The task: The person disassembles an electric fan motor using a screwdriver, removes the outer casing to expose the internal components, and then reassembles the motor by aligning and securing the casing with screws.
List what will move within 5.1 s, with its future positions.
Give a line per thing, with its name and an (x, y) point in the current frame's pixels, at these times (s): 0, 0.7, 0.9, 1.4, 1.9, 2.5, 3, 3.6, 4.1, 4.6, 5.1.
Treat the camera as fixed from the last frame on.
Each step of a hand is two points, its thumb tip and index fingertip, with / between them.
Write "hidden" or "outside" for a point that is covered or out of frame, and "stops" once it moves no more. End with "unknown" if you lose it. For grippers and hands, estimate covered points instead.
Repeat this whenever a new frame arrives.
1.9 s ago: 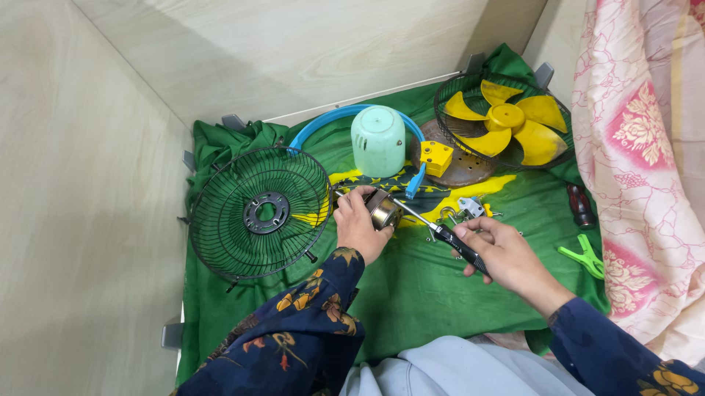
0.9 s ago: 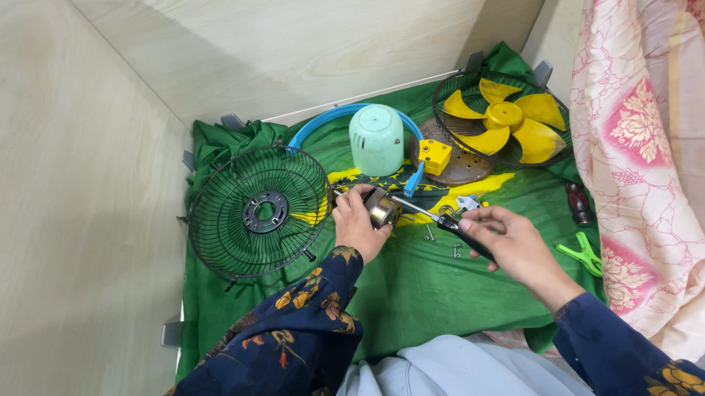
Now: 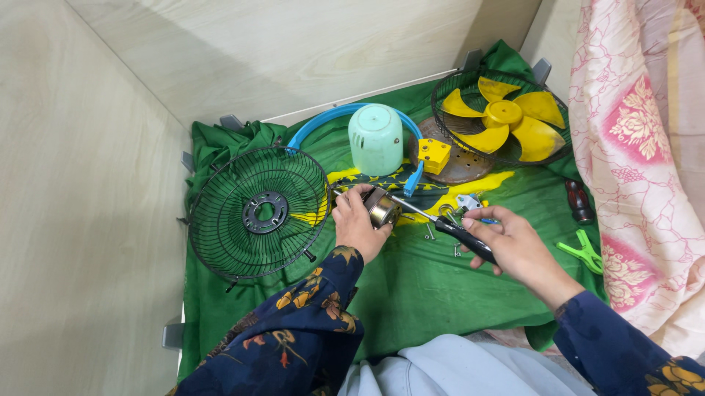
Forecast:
right hand: (465, 223)/(466, 219) (446, 245)/(461, 203) (465, 224)/(472, 213) (468, 221)/(474, 210) (466, 226)/(476, 211) (473, 218)/(476, 212) (473, 219)/(480, 209) (459, 235)/(484, 200) (461, 234)/(479, 202) (460, 237)/(472, 218) (461, 230)/(467, 229)

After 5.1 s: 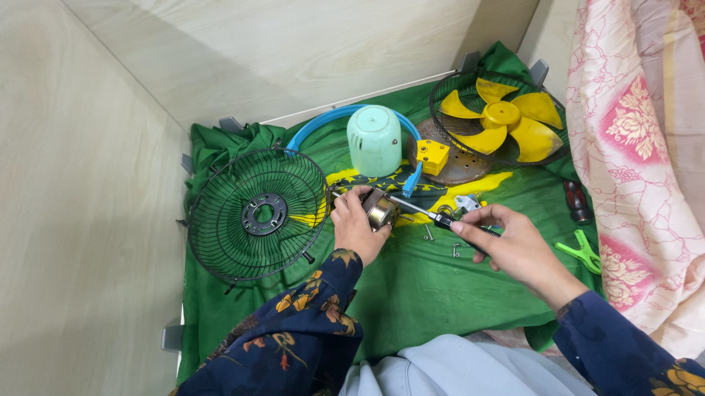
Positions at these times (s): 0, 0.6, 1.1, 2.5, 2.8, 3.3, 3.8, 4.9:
black-handled screwdriver: (443, 221) (443, 221) (443, 222) (444, 220) (444, 218) (441, 224) (439, 223) (457, 215)
left hand: (386, 228)/(364, 187) (386, 229)/(364, 188) (386, 229)/(364, 188) (385, 229)/(362, 188) (385, 228)/(363, 188) (391, 227)/(363, 189) (384, 193)/(360, 187) (387, 188)/(366, 181)
right hand: (459, 230)/(466, 228) (453, 244)/(468, 214) (456, 246)/(470, 215) (465, 222)/(465, 216) (460, 237)/(464, 215) (459, 227)/(457, 225) (451, 242)/(453, 226) (463, 234)/(459, 219)

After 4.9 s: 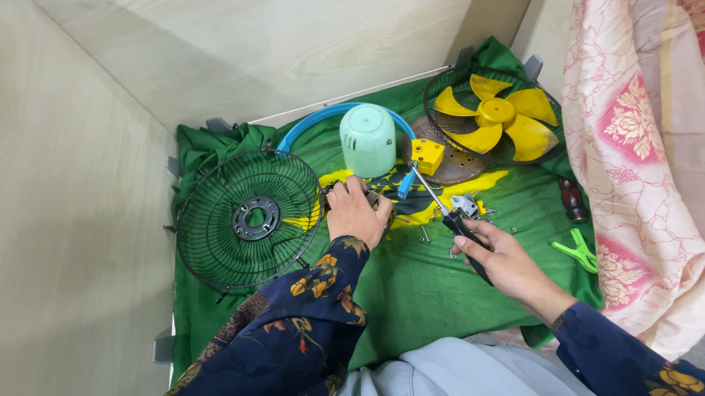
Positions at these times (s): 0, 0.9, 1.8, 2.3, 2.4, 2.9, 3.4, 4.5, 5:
black-handled screwdriver: (453, 222) (438, 211) (423, 222) (422, 220) (422, 220) (434, 215) (432, 163) (414, 144) (409, 164)
left hand: (382, 197)/(360, 190) (398, 220)/(358, 190) (394, 222)/(368, 198) (391, 221)/(367, 193) (393, 226)/(368, 193) (384, 226)/(362, 198) (360, 191)/(347, 182) (361, 185)/(365, 187) (356, 187)/(371, 191)
right hand: (459, 241)/(455, 226) (433, 242)/(440, 229) (422, 246)/(431, 236) (422, 245)/(431, 236) (421, 245)/(431, 236) (428, 244)/(437, 237) (405, 193)/(419, 181) (391, 176)/(406, 163) (387, 183)/(396, 188)

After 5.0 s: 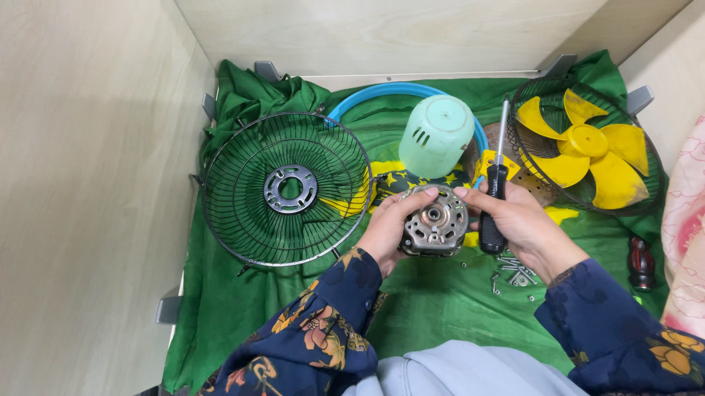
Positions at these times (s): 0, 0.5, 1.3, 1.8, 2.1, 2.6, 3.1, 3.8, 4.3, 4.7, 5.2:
metal fan motor: (432, 221) (423, 227) (419, 223) (421, 226) (420, 225) (421, 221) (421, 219) (421, 220) (423, 223) (417, 219) (416, 220)
black-handled screwdriver: (497, 178) (488, 186) (489, 189) (493, 190) (506, 176) (553, 159) (546, 179) (530, 182) (529, 183) (547, 172) (535, 183)
left hand: (433, 190)/(441, 195) (419, 198)/(422, 200) (416, 196)/(416, 202) (418, 198)/(414, 201) (418, 198)/(411, 201) (422, 195)/(413, 197) (422, 193)/(413, 195) (421, 195)/(412, 196) (425, 197)/(415, 196) (417, 193)/(409, 194) (416, 193)/(409, 195)
right hand: (463, 192)/(471, 199) (453, 200)/(465, 207) (460, 190)/(454, 197) (464, 191)/(457, 198) (499, 206)/(501, 202) (586, 154)/(610, 119) (580, 157)/(609, 120) (556, 166)/(582, 126) (558, 168)/(581, 130) (605, 149)/(627, 126) (586, 162)/(611, 131)

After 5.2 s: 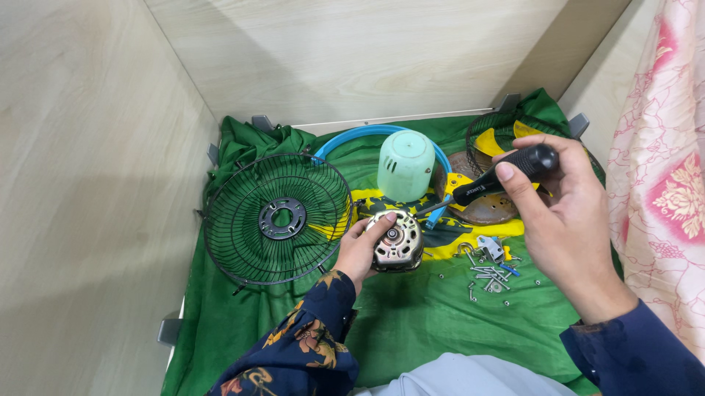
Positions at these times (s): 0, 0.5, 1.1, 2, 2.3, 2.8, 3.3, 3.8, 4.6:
metal fan motor: (394, 241) (396, 240) (399, 240) (402, 244) (403, 246) (406, 247) (408, 246) (403, 241) (424, 255)
black-handled screwdriver: (474, 190) (470, 192) (455, 187) (458, 186) (466, 194) (469, 189) (474, 189) (479, 192) (490, 200)
left hand: (391, 216)/(388, 220) (394, 217)/(388, 221) (396, 215)/(390, 219) (399, 219)/(393, 223) (401, 220)/(393, 223) (405, 222)/(395, 224) (407, 221)/(397, 222) (401, 214)/(398, 220) (428, 234)/(409, 226)
right hand: (506, 169)/(521, 145) (493, 169)/(508, 143) (470, 170)/(466, 152) (501, 150)/(478, 136) (482, 158)/(504, 144) (501, 162)/(489, 144) (520, 161)/(500, 145) (510, 164)/(506, 160) (529, 163)/(514, 148)

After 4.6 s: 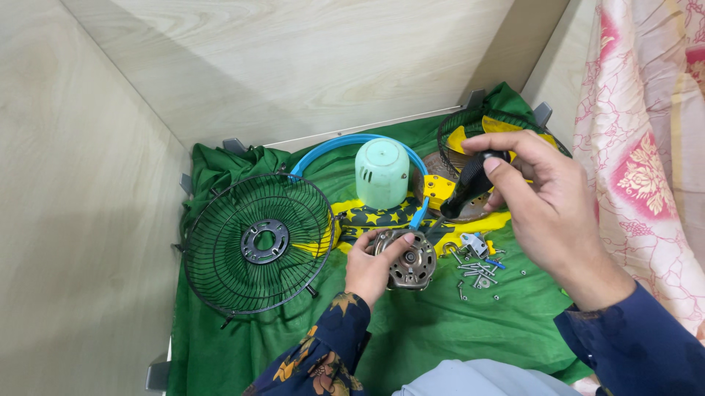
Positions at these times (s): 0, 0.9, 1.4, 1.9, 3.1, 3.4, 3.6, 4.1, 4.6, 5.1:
metal fan motor: (407, 260) (388, 247) (394, 250) (392, 248) (391, 249) (396, 246) (397, 249) (395, 251) (401, 252) (404, 254)
black-handled screwdriver: (457, 201) (454, 192) (458, 193) (460, 198) (467, 204) (468, 202) (469, 198) (472, 205) (469, 197) (465, 196)
left hand: (408, 239)/(389, 233) (381, 223)/(376, 227) (388, 226)/(377, 228) (385, 224)/(377, 228) (387, 226)/(377, 227) (392, 224)/(380, 223) (395, 225)/(383, 224) (390, 226)/(378, 228) (398, 229)/(386, 227) (404, 232)/(386, 227)
right hand: (488, 163)/(473, 149) (489, 166)/(485, 159) (490, 167)/(487, 152) (502, 166)/(490, 152) (505, 180)/(495, 172) (506, 182)/(497, 158) (501, 173)/(493, 168) (511, 192)/(497, 181) (496, 180)/(499, 166) (494, 176)/(492, 148)

